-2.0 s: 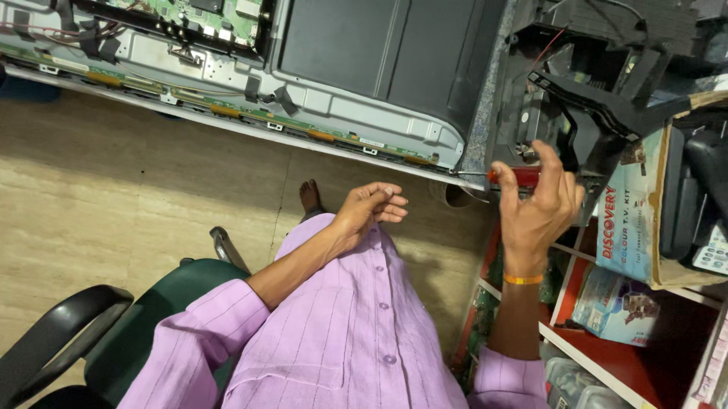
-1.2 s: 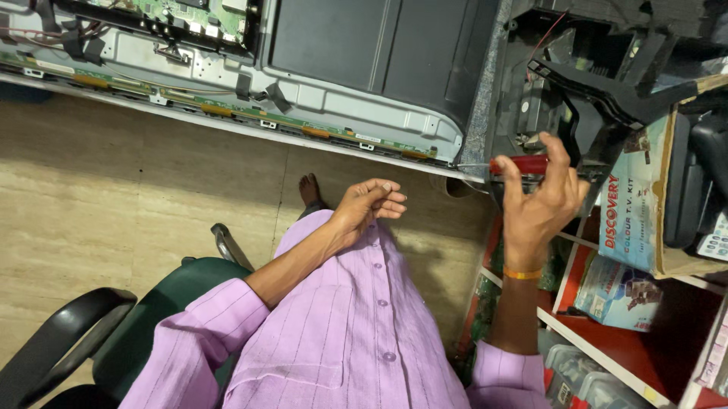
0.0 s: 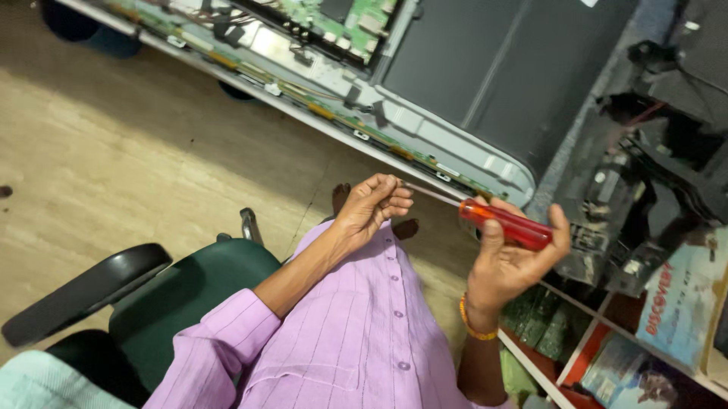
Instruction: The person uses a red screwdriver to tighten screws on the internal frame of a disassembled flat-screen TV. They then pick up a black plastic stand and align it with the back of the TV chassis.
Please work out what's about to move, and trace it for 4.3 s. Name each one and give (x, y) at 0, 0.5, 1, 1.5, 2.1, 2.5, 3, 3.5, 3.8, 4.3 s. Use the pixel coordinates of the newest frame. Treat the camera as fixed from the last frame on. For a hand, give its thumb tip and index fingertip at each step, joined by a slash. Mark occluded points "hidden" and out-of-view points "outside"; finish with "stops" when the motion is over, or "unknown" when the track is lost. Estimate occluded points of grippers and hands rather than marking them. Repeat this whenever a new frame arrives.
red-handled screwdriver: (489, 218) (406, 165) (363, 130) (330, 105) (290, 90) (285, 75) (266, 66) (284, 82) (297, 85) (284, 76)
left hand: (388, 179)/(397, 184) (327, 159)/(340, 164) (298, 131)/(311, 141) (280, 134)/(295, 137) (270, 135)/(285, 139) (267, 137)/(280, 136) (260, 133)/(276, 132) (267, 134)/(285, 134) (261, 139)/(276, 129) (265, 131)/(284, 139)
right hand: (494, 219)/(554, 212) (406, 170)/(445, 142) (360, 138)/(399, 94) (327, 114)/(354, 82) (298, 101)/(295, 66) (286, 80)/(294, 36) (252, 75)/(270, 10) (274, 81)/(285, 27) (294, 90)/(304, 42) (277, 80)/(284, 24)

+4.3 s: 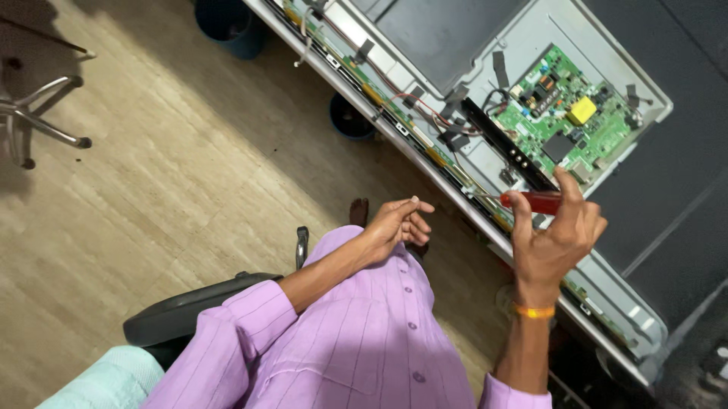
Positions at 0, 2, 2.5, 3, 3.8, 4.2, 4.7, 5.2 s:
red-handled screwdriver: (528, 201) (497, 201) (506, 200) (500, 204) (478, 150) (449, 116) (346, 9) outside
right hand: (508, 196)/(557, 166) (487, 200)/(532, 167) (500, 194)/(536, 182) (492, 199)/(535, 188) (485, 151)/(549, 128) (452, 118)/(504, 76) (342, 26)/outside outside

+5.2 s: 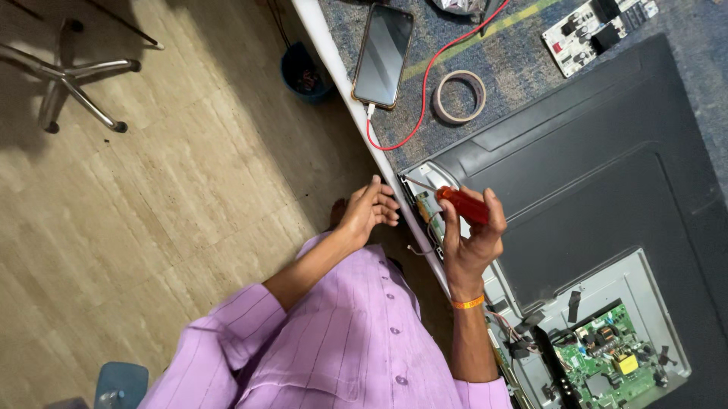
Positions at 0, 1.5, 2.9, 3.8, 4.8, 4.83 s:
red-handled screwdriver: (455, 201) (428, 186) (430, 190) (426, 198) (420, 192) (421, 192)
left hand: (375, 175)/(391, 191) (380, 123)/(381, 121) outside outside (437, 134)/(442, 135) (437, 135)/(442, 136)
right hand: (445, 205)/(488, 191) (410, 190)/(433, 155) (416, 204)/(452, 177) (411, 201)/(450, 183) (409, 197)/(438, 179) (410, 197)/(439, 178)

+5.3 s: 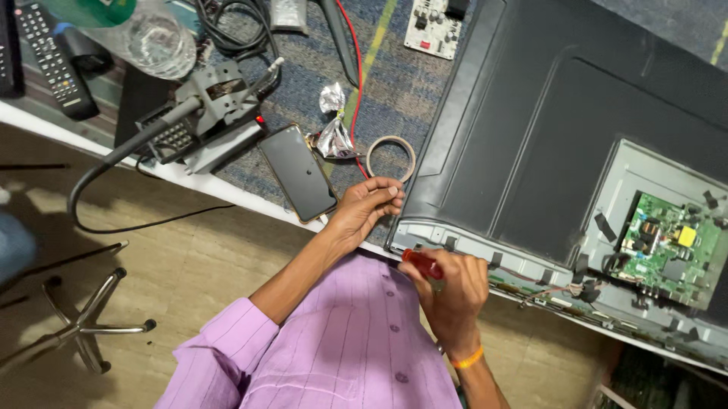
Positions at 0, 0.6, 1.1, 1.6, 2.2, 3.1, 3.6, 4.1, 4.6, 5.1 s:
red-handled screwdriver: (417, 261) (414, 259) (407, 261) (411, 271) (412, 263) (410, 271) (559, 337) (576, 360) (551, 342) (540, 304)
left hand: (392, 190)/(398, 187) (388, 187)/(398, 188) (385, 184)/(395, 185) (388, 193)/(396, 190) (376, 198)/(384, 198) (386, 212)/(393, 204) (427, 245)/(433, 251) (462, 281)/(469, 284) (449, 280)/(456, 291) (444, 313)/(453, 307)
right hand: (405, 265)/(426, 249) (405, 270)/(420, 245) (403, 270)/(414, 247) (394, 277)/(414, 257) (386, 274)/(411, 255) (387, 278)/(425, 260) (567, 341)/(623, 358) (578, 362)/(629, 374) (531, 338)/(604, 346) (520, 300)/(581, 302)

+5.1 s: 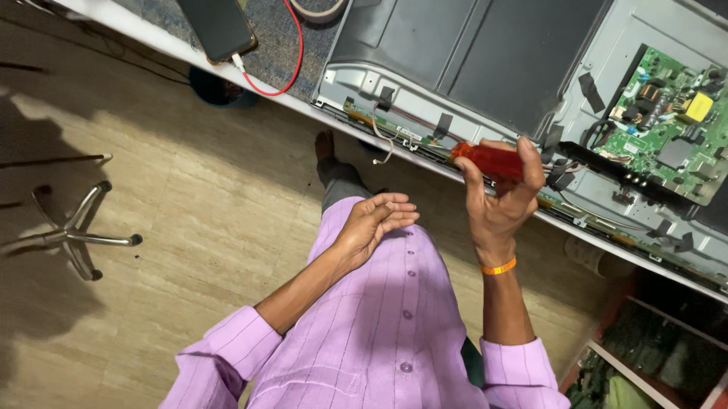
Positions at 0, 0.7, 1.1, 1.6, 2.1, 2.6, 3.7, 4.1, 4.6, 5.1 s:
red-handled screwdriver: (478, 158) (453, 119) (442, 125) (436, 116) (438, 123) (438, 126) (441, 123) (435, 129) (434, 137) (430, 131)
left hand: (392, 203)/(405, 199) (399, 198)/(412, 197) (401, 200)/(413, 199) (403, 196)/(415, 205) (389, 174)/(405, 182) (378, 164)/(398, 172) (382, 167)/(399, 174) (385, 172)/(401, 175) (384, 176)/(399, 173) (390, 172)/(410, 174)
right hand: (461, 161)/(522, 143) (424, 131)/(452, 75) (416, 133)/(435, 73) (407, 129)/(428, 75) (404, 125)/(424, 79) (413, 132)/(433, 87) (415, 127)/(442, 87) (409, 141)/(425, 92) (410, 130)/(439, 99) (400, 138)/(433, 114)

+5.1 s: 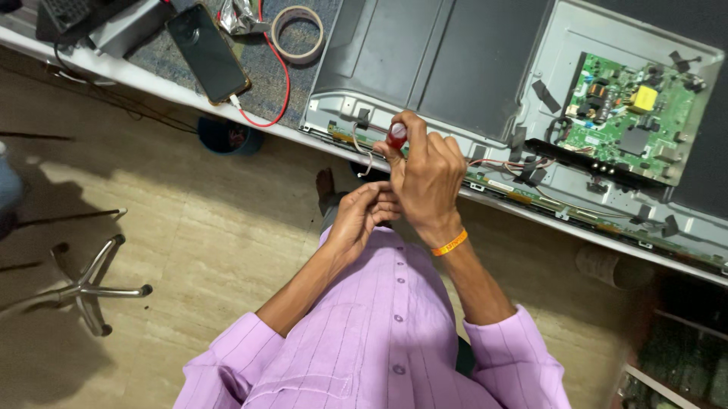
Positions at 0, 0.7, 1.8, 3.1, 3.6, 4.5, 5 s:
red-handled screwdriver: (397, 136) (523, 228) (600, 272) (545, 179) (546, 184) stops
left hand: (375, 186)/(393, 187) (405, 186)/(415, 194) (490, 213)/(492, 228) (448, 233)/(462, 233) (444, 216)/(458, 214) (451, 210)/(465, 209) (451, 206)/(465, 206)
right hand: (372, 145)/(397, 121) (548, 229)/(585, 227) (598, 279)/(663, 267) (528, 183)/(563, 152) (531, 186)/(567, 156) stops

